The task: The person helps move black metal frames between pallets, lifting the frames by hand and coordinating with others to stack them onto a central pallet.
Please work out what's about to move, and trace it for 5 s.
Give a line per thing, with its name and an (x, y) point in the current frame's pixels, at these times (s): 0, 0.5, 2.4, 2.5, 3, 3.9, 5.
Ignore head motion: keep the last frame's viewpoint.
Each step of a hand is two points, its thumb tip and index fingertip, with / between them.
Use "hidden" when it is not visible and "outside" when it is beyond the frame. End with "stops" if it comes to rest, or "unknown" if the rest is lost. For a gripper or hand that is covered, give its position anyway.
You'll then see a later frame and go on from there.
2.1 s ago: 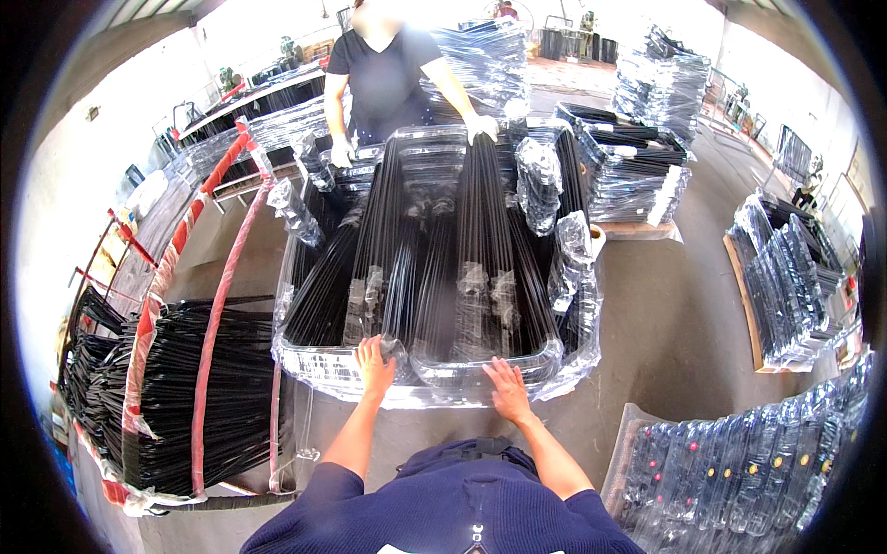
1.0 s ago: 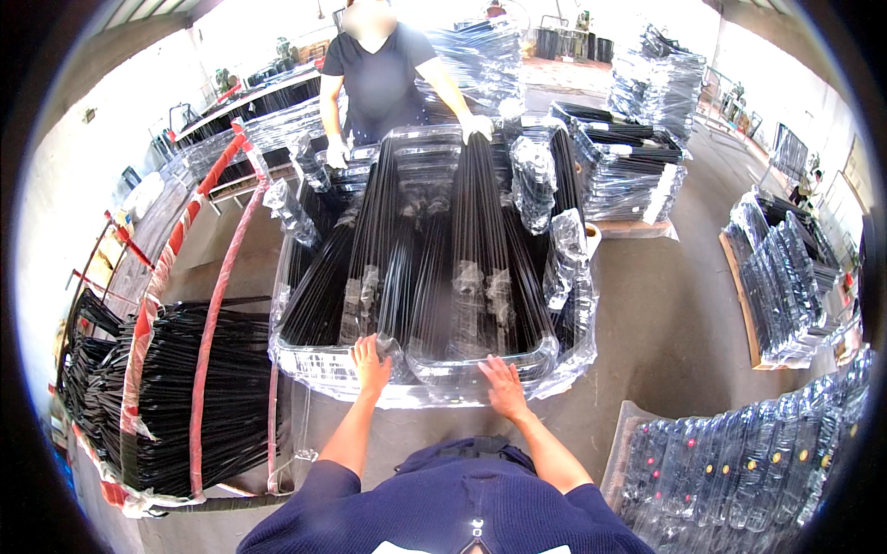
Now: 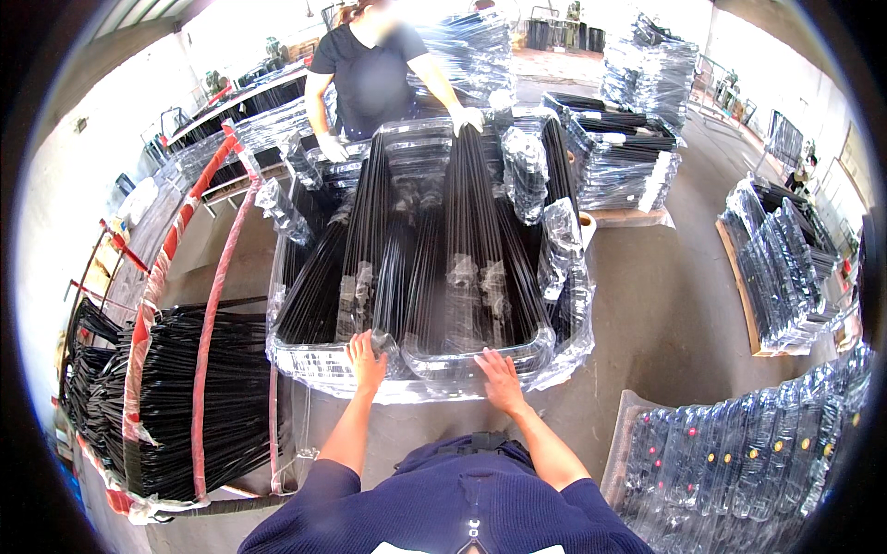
left hand: (384, 356)/(368, 331) (384, 355)/(368, 331) (423, 293)/(429, 271) (425, 291)/(433, 265) outside (471, 348)/(479, 332) (461, 382)/(465, 351)

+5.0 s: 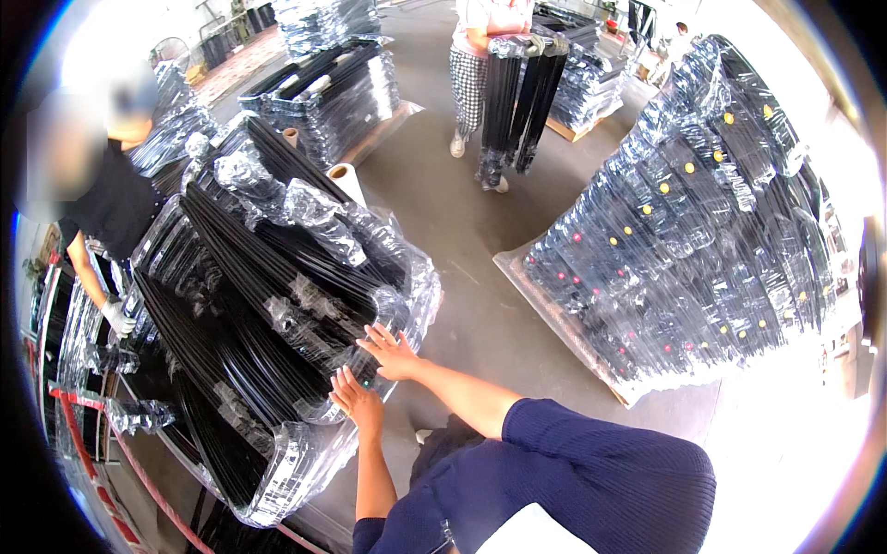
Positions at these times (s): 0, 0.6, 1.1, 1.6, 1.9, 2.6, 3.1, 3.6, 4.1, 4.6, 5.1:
bundle of black U-shaped metal frames: (504, 97) (504, 97) (504, 97) (504, 97) (504, 97) (504, 97) (504, 97) (504, 97) (504, 97) (504, 97) (334, 112)
left hand: (369, 391)/(343, 369) (359, 388)/(329, 372) (456, 283)/(447, 274) (450, 247)/(445, 241) (456, 238)/(451, 234) (449, 229)/(436, 229) (431, 221)/(416, 221) (433, 181)/(424, 172) (442, 196)/(435, 188) (444, 171)/(421, 164) (396, 236)/(366, 207)
right hand: (383, 370)/(360, 341) (474, 340)/(463, 333) (508, 321)/(500, 315) (515, 262)/(511, 258) (515, 232)/(510, 228) (464, 194)/(454, 195) (458, 208)/(445, 210) (469, 174)/(457, 171) (477, 197)/(466, 200) (451, 178)/(439, 182) (452, 112)/(426, 133)

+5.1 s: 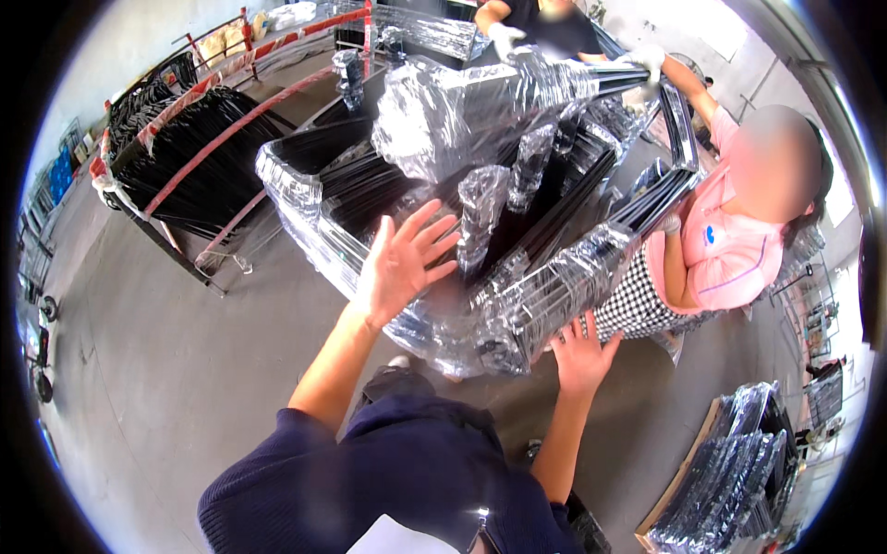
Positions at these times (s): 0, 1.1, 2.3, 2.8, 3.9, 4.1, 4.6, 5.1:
bundle of black U-shaped metal frames: (568, 180) (682, 198) (277, 273) (146, 199) (277, 120) (293, 128) (304, 120) (300, 136)
left hand: (380, 210)/(434, 201) (578, 280)/(596, 215) (174, 108)/(165, 126) (136, 186)/(150, 177) (247, 137)/(264, 135) (261, 148)/(274, 144) (262, 145)/(275, 148) (253, 142)/(259, 144)
right hand: (616, 334)/(585, 306) (677, 300)/(760, 265) (323, 486)/(362, 472) (256, 345)/(255, 303) (317, 178)/(322, 170) (328, 180)/(330, 173) (326, 182)/(329, 180) (322, 186)/(340, 193)

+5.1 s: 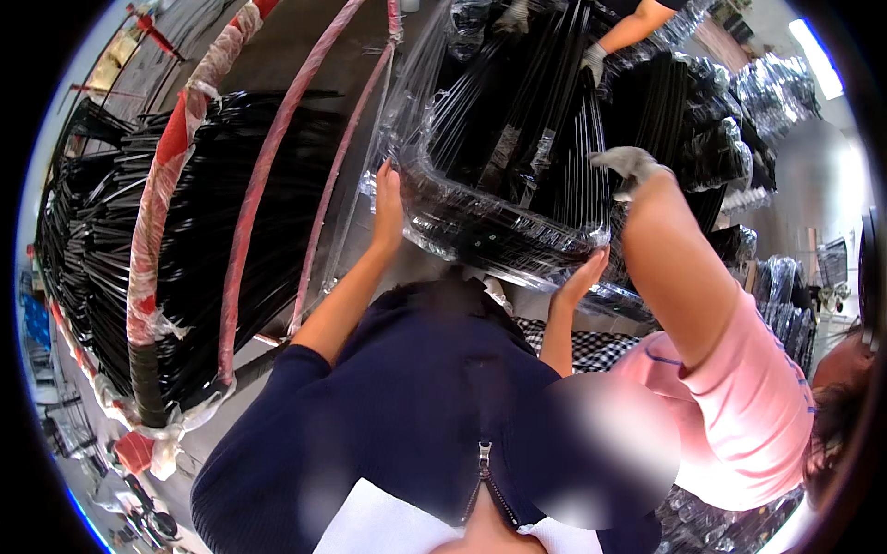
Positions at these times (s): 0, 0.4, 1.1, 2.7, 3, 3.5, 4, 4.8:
bundle of black U-shaped metal frames: (506, 159) (525, 149) (532, 147) (529, 155) stops
bundle of black U-shaped metal frames: (682, 359) (682, 359) (682, 359) (682, 359) (682, 359) (682, 359) (682, 359) (817, 353)
left hand: (391, 182)/(383, 173) (404, 163)/(406, 151) (467, 178)/(462, 154) unknown
right hand: (602, 252)/(603, 242) (606, 253)/(603, 239) (519, 220)/(527, 201) unknown

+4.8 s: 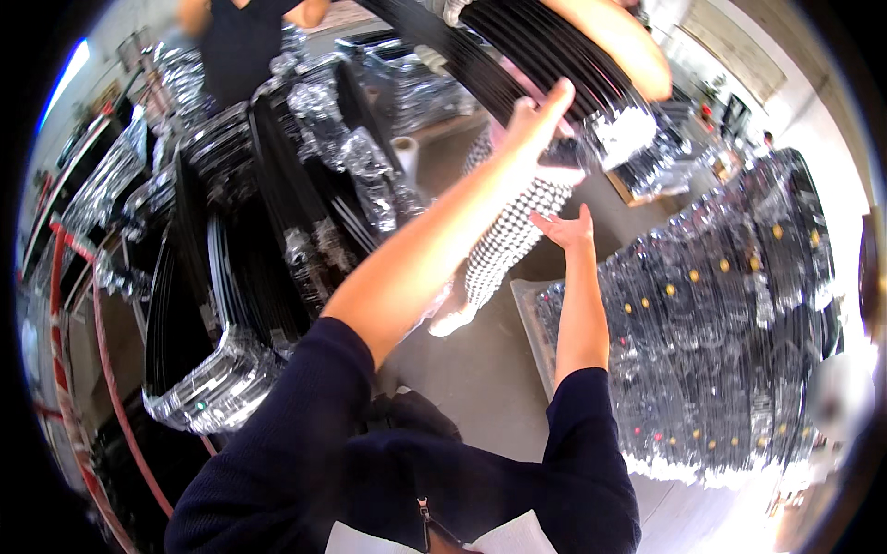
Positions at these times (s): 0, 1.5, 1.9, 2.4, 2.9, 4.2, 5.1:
bundle of black U-shaped metal frames: (534, 69) (300, 283) (315, 274) (318, 279) (310, 275) (318, 271) (320, 274)
left hand: (564, 79)/(566, 101) (249, 371)/(269, 360) (278, 365)/(294, 357) (295, 365)/(297, 364) (269, 376)/(282, 358) (277, 373)/(298, 362) (272, 376)/(287, 367)
right hand: (583, 198)/(550, 204) (444, 284)/(436, 285) (453, 279)/(440, 282) (451, 287)/(440, 285) (450, 249)/(432, 254) (455, 260)/(444, 262) (454, 264)/(438, 265)

